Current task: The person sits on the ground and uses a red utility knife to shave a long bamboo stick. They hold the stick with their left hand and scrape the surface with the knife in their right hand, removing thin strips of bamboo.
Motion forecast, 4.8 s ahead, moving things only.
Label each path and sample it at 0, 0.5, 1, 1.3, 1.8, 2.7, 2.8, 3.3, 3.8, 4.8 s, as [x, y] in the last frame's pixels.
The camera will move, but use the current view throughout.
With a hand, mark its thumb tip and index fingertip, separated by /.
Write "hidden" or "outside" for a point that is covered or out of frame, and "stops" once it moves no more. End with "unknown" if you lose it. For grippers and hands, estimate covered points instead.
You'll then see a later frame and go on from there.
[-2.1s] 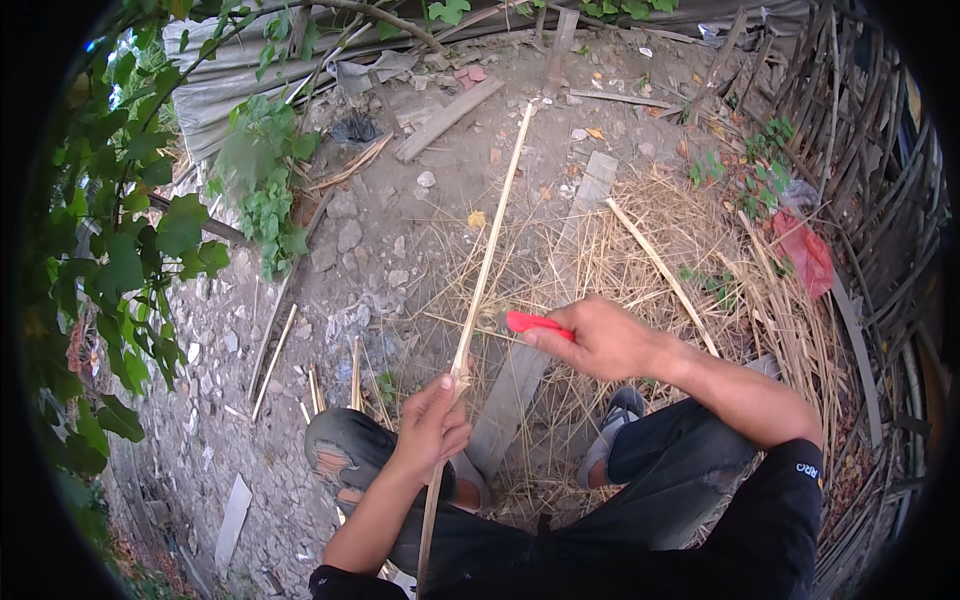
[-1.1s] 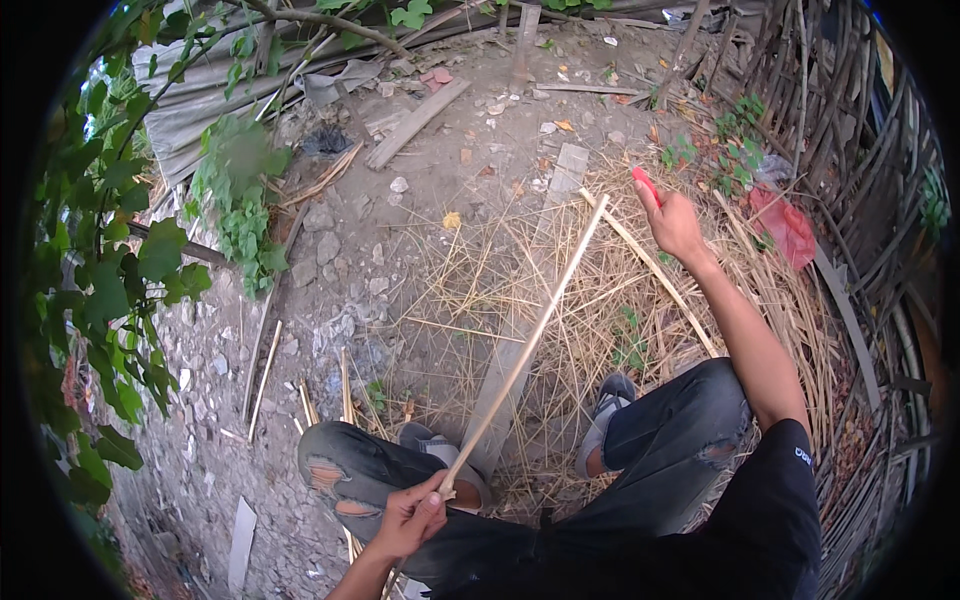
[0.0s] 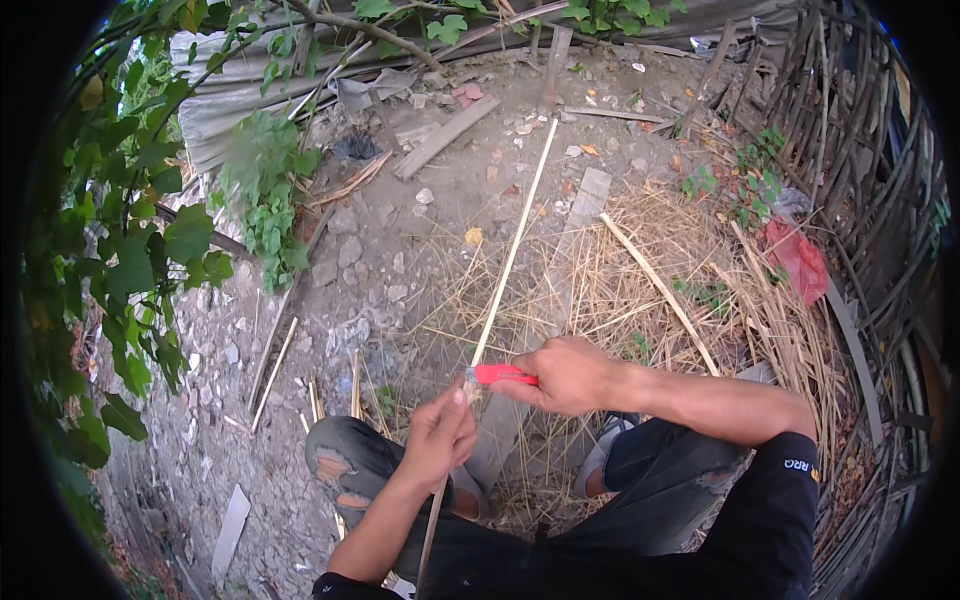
long pale bamboo strip: [475, 367] [463, 436] [474, 373] [476, 438] [469, 377] [470, 409] [473, 431] [438, 420] [476, 392] [470, 364]
red utility knife: [507, 375] [622, 236] [508, 360] [612, 219] [516, 358] [549, 264] [569, 248] [609, 229] [527, 331] [513, 370]
left hand: [457, 393]/[478, 375] [443, 458]/[466, 439] [457, 395]/[480, 390] [454, 458]/[479, 449] [445, 397]/[481, 388] [448, 421]/[484, 419] [451, 445]/[488, 444] [419, 440]/[450, 430] [454, 413]/[491, 406] [451, 398]/[467, 372]
right hand: [500, 388]/[534, 386] [610, 238]/[627, 271] [501, 374]/[539, 377] [606, 223]/[626, 268] [511, 365]/[546, 369] [534, 279]/[567, 298] [562, 247]/[591, 276] [599, 233]/[621, 265] [519, 339]/[552, 349] [507, 381]/[535, 380]

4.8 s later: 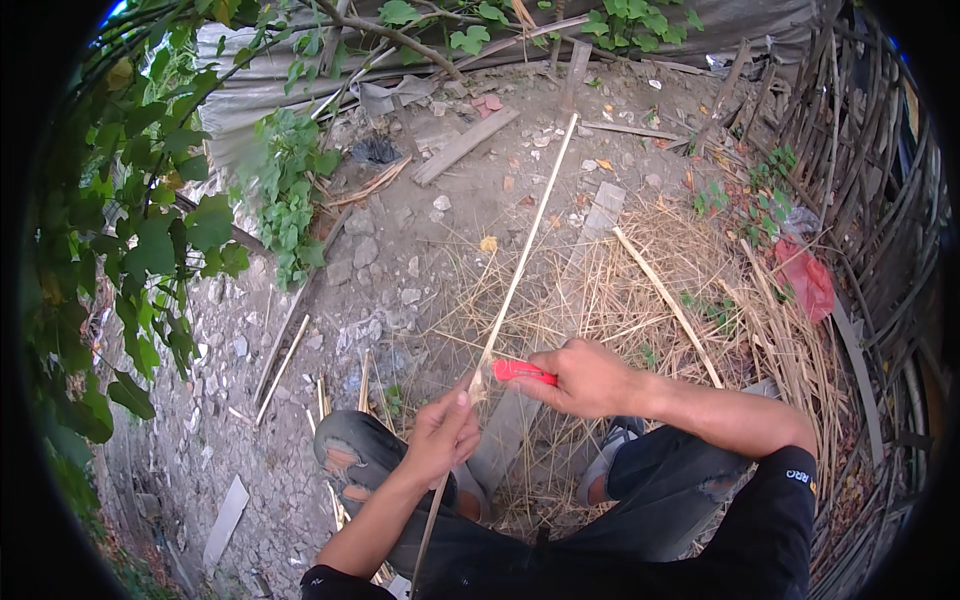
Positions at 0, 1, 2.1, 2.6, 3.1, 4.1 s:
long pale bamboo strip: [483, 364] [475, 340] [492, 340] [502, 356] [491, 359] [495, 349]
red utility knife: [525, 372] [539, 343] [522, 346] [548, 330] [530, 341] [532, 333]
left hand: [463, 397]/[479, 373] [494, 362]/[500, 367] [488, 362]/[489, 340] [492, 385]/[495, 353] [488, 383]/[491, 355] [476, 364]/[505, 352]
right hand: [519, 381]/[545, 383] [537, 360]/[562, 347] [514, 358]/[535, 365] [538, 334]/[567, 351] [525, 340]/[559, 352] [532, 346]/[546, 341]

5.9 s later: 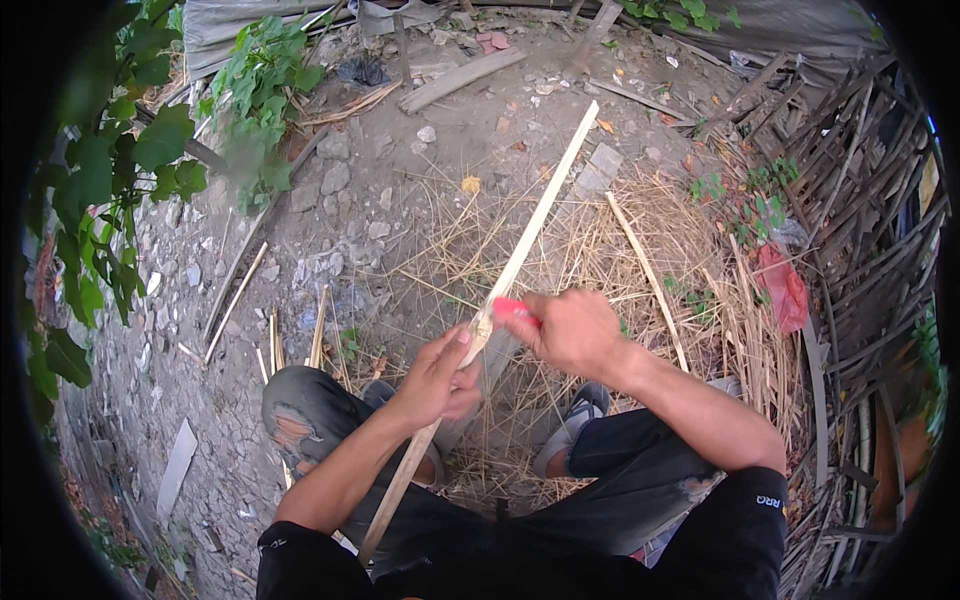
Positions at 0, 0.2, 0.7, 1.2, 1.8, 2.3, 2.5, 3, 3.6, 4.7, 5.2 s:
long pale bamboo strip: [485, 321] [467, 367] [487, 330] [481, 327] [462, 355] [474, 343] [476, 343] [471, 434] [474, 323] [476, 335] [477, 378]
red utility knife: [514, 310] [687, 199] [527, 333] [519, 335] [646, 228] [512, 357] [507, 354] [679, 200] [523, 340] [496, 351] [609, 218]
left hand: [467, 343]/[496, 346] [445, 390]/[480, 382] [461, 337]/[501, 339] [455, 341]/[491, 356] [463, 390]/[464, 348] [479, 379]/[471, 328] [481, 383]/[472, 330] [465, 464]/[474, 413] [465, 345]/[482, 325] [464, 356]/[482, 335] [465, 405]/[483, 384]
right hand: [525, 286]/[555, 302] [678, 199]/[684, 238] [515, 346]/[529, 344] [507, 351]/[543, 346] [635, 229]/[646, 266] [502, 372]/[529, 373] [501, 368]/[525, 368] [674, 192]/[675, 236] [512, 351]/[533, 359] [488, 368]/[511, 363] [593, 221]/[608, 258]

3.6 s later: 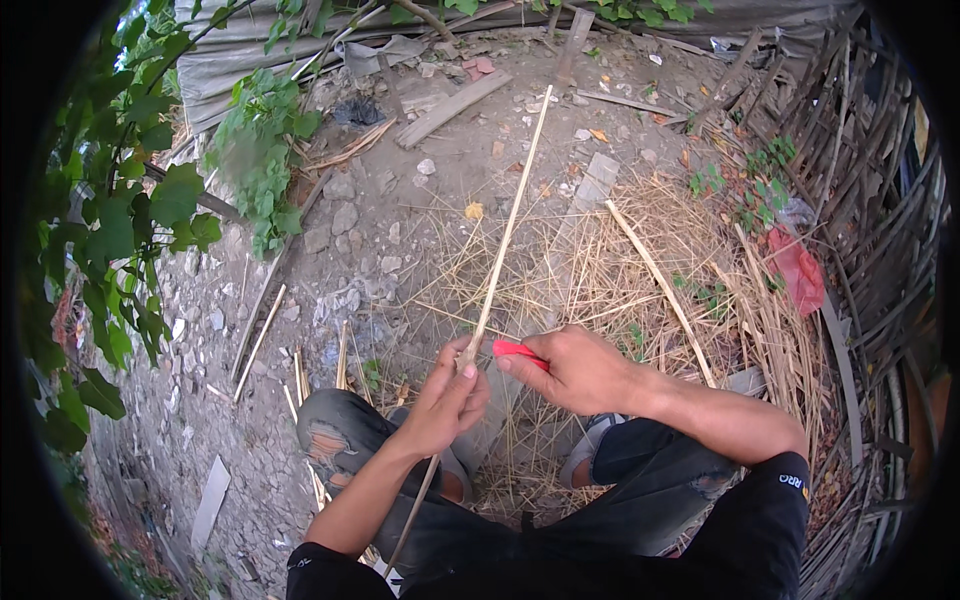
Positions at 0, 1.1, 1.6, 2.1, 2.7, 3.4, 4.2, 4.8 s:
long pale bamboo strip: [475, 342] [479, 353] [485, 393] [448, 452] [482, 339] [490, 349] [473, 364] [481, 390]
red utility knife: [521, 352] [499, 366] [597, 227] [680, 225] [534, 331] [519, 342] [589, 264] [604, 224]
left hand: [469, 363]/[485, 343] [469, 373]/[486, 352] [475, 419]/[492, 398] [435, 471]/[461, 457] [468, 354]/[480, 318] [474, 384]/[484, 347] [458, 386]/[474, 362] [470, 415]/[483, 382]
right hand: [509, 363]/[534, 370] [491, 382]/[516, 377] [581, 232]/[603, 266] [672, 218]/[682, 248] [519, 340]/[538, 347] [506, 350]/[532, 364] [578, 264]/[603, 297] [594, 222]/[608, 261]

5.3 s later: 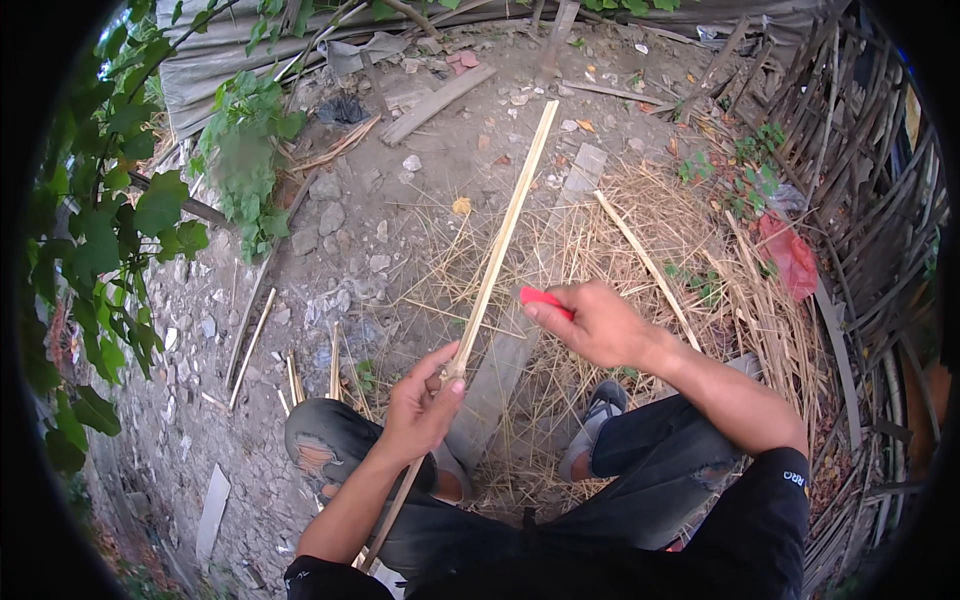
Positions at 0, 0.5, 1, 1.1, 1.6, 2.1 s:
long pale bamboo strip: [461, 357] [470, 357] [482, 425] [464, 410] [464, 362] [459, 360]
red utility knife: [546, 303] [526, 301] [699, 177] [687, 193] [537, 311] [508, 320]
left hand: [461, 387]/[458, 347] [469, 386]/[466, 348] [473, 446]/[480, 407] [463, 435]/[464, 394] [470, 391]/[458, 349] [463, 388]/[459, 351]
right hand: [531, 312]/[557, 328] [519, 299]/[547, 307] [687, 172]/[688, 204] [679, 187]/[682, 218] [524, 324]/[554, 329] [497, 337]/[525, 329]

